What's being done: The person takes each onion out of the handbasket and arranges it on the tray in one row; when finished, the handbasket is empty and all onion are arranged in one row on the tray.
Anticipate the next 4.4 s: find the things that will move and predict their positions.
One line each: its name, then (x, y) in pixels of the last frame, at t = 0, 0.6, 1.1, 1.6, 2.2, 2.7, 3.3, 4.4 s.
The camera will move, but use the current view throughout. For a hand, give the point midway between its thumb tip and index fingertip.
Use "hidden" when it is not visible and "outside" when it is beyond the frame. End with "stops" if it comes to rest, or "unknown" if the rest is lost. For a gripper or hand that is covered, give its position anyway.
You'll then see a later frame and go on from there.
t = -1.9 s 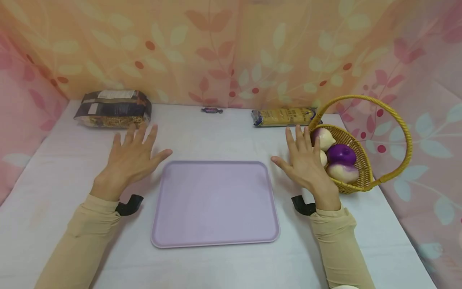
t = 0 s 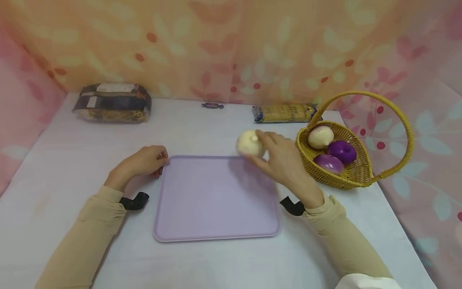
white onion with purple patch: (250, 144) (194, 176) (169, 184) (173, 179) stops
purple and white onion: (328, 165) (328, 165) (328, 165) (328, 165) (328, 163) (327, 161) (286, 145) (204, 172)
right hand: (253, 144) (193, 177) (169, 186) (197, 173) (324, 147) (324, 157) (282, 144) (205, 171)

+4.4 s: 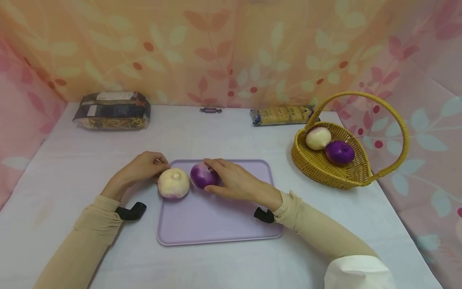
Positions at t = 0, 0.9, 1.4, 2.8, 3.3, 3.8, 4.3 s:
purple and white onion: (204, 176) (195, 175) stops
deep purple onion: (339, 153) (339, 153) (334, 152) (341, 144) (253, 159) (230, 175) (224, 176)
right hand: (204, 175) (217, 164) (333, 136) (337, 142) (253, 159) (227, 175) (222, 176)

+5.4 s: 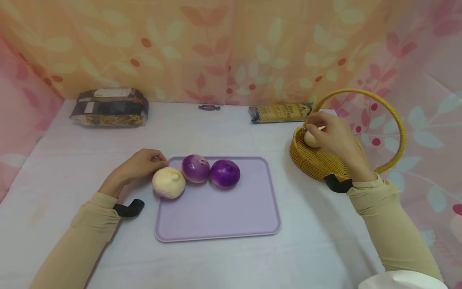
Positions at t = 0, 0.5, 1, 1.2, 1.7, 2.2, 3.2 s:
half white, half purple onion: (313, 137) (316, 137) (319, 145) (320, 147) (323, 138) (283, 148) (257, 175)
right hand: (307, 122) (319, 127) (318, 140) (317, 142) (322, 134) (281, 143) (256, 181)

